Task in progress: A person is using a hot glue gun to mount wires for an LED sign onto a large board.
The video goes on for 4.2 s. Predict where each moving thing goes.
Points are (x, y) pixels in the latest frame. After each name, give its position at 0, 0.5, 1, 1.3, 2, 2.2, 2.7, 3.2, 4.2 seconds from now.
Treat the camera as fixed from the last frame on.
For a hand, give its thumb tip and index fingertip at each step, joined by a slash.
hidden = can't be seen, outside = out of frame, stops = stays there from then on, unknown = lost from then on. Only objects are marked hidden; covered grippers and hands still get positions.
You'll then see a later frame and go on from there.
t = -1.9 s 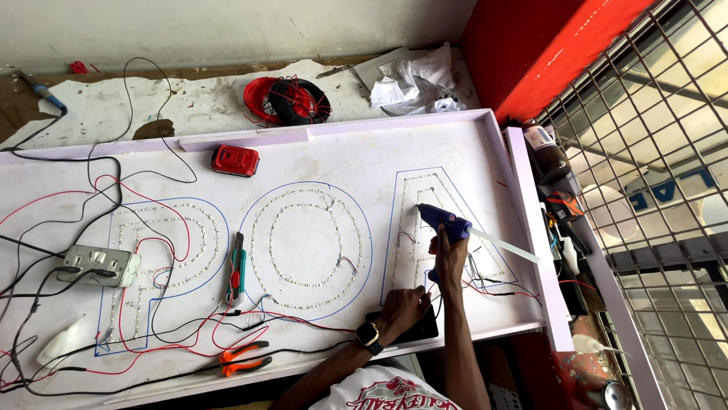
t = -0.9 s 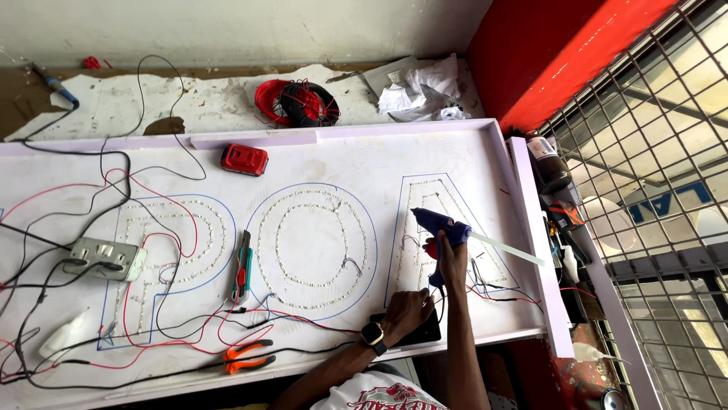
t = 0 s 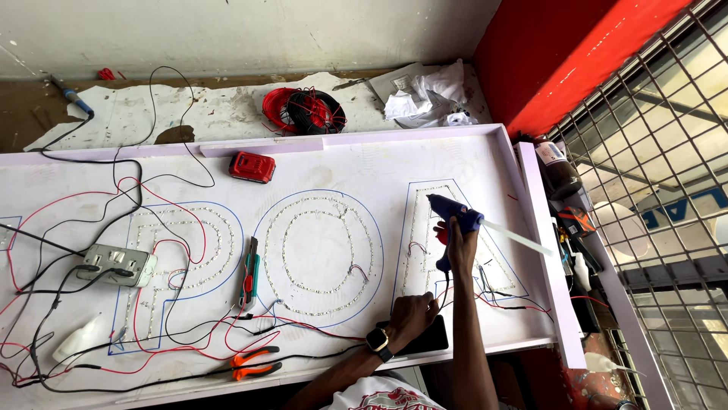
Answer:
blue hot glue gun: (456, 215) (447, 203) (456, 210) (477, 208) (467, 204) (471, 212) (485, 233) (478, 229) (487, 225)
right hand: (454, 217)/(459, 215) (444, 204)/(450, 206) (456, 211)/(454, 215) (477, 206)/(469, 211) (466, 203)/(469, 209) (470, 210)/(468, 214) (488, 233)/(480, 238) (478, 229)/(476, 236) (487, 224)/(493, 230)

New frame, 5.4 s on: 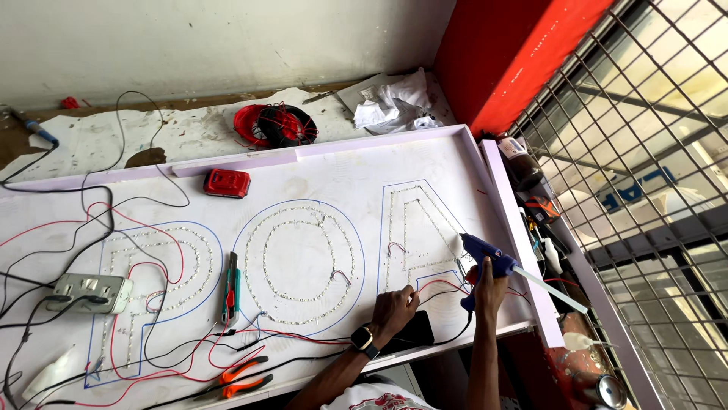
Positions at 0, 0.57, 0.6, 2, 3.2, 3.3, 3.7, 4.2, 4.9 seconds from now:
blue hot glue gun: (487, 256) (480, 255) (484, 256) (510, 291) (512, 300) (513, 299) (498, 295) (473, 264) (465, 269)
right hand: (488, 256)/(474, 267) (485, 256)/(478, 259) (486, 258)/(480, 258) (512, 293)/(507, 297) (516, 299)/(504, 311) (513, 299)/(515, 302) (488, 298)/(501, 304) (472, 266)/(463, 277) (470, 265)/(465, 277)

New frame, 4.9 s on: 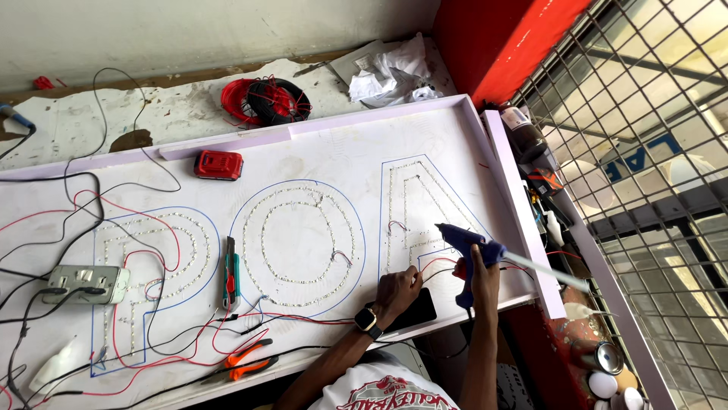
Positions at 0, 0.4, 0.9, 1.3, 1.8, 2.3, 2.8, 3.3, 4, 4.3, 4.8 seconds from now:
blue hot glue gun: (470, 246) (472, 267) (452, 276) (441, 277) (435, 277) (464, 271) (496, 245) (488, 218) (472, 212) (463, 232) (493, 266)
left hand: (421, 273)/(415, 282) (421, 274)/(415, 281) (417, 299)/(415, 297) (416, 298)/(413, 299) (417, 296)/(414, 299) (417, 298)/(414, 298) stops
right hand: (474, 242)/(470, 254) (472, 267)/(470, 271) (449, 279)/(439, 290) (436, 280)/(432, 305) (433, 280)/(429, 301) (467, 276)/(458, 276) (501, 252)/(493, 246) (486, 220)/(474, 224) (470, 214)/(471, 219) (459, 234)/(452, 246) (488, 270)/(477, 270)

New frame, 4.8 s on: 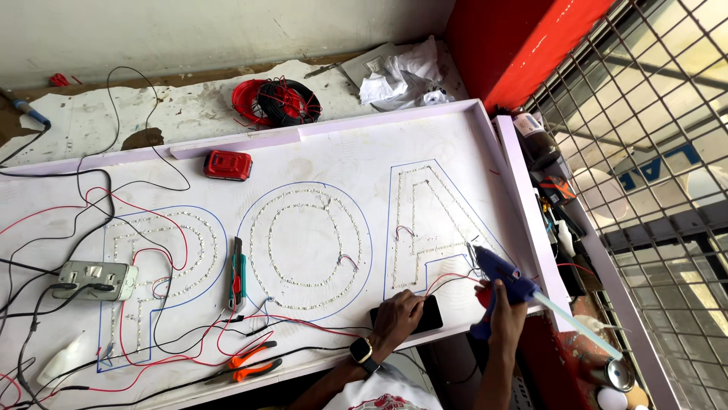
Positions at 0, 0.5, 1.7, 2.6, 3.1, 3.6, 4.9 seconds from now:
blue hot glue gun: (503, 277) (446, 252) (426, 251) (359, 266) (354, 273) (348, 257) (291, 279)
left hand: (422, 302)/(423, 302) (420, 305)/(423, 301) (416, 310)/(413, 311) (372, 327)/(373, 327) (349, 333)/(350, 321) (323, 330)/(322, 330) (250, 293)/(263, 284)
right hand: (498, 280)/(486, 280) (446, 255)/(434, 260) (431, 252)/(419, 253) (358, 273)/(348, 276) (353, 290)/(347, 279) (348, 265)/(347, 260) (277, 309)/(302, 287)

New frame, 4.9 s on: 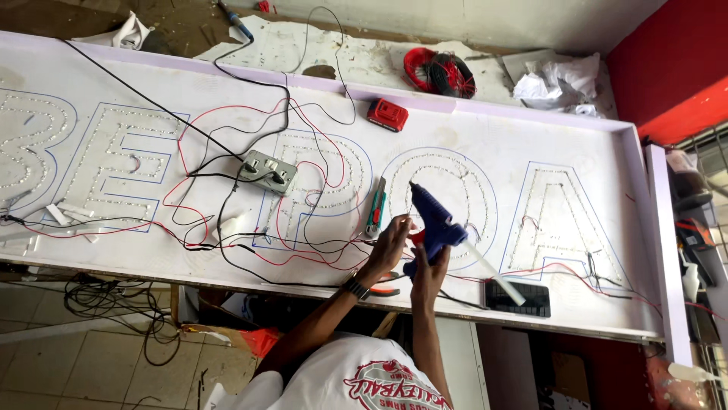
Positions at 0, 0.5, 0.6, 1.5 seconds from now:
blue hot glue gun: (437, 222) (444, 232) (460, 230) (522, 182)
left hand: (408, 219)/(410, 219) (412, 211)/(414, 207) (421, 221)/(416, 218) (432, 284)/(436, 282)
right hand: (420, 243)/(441, 233) (426, 256)/(453, 243) (438, 251)/(466, 239) (501, 201)/(524, 199)

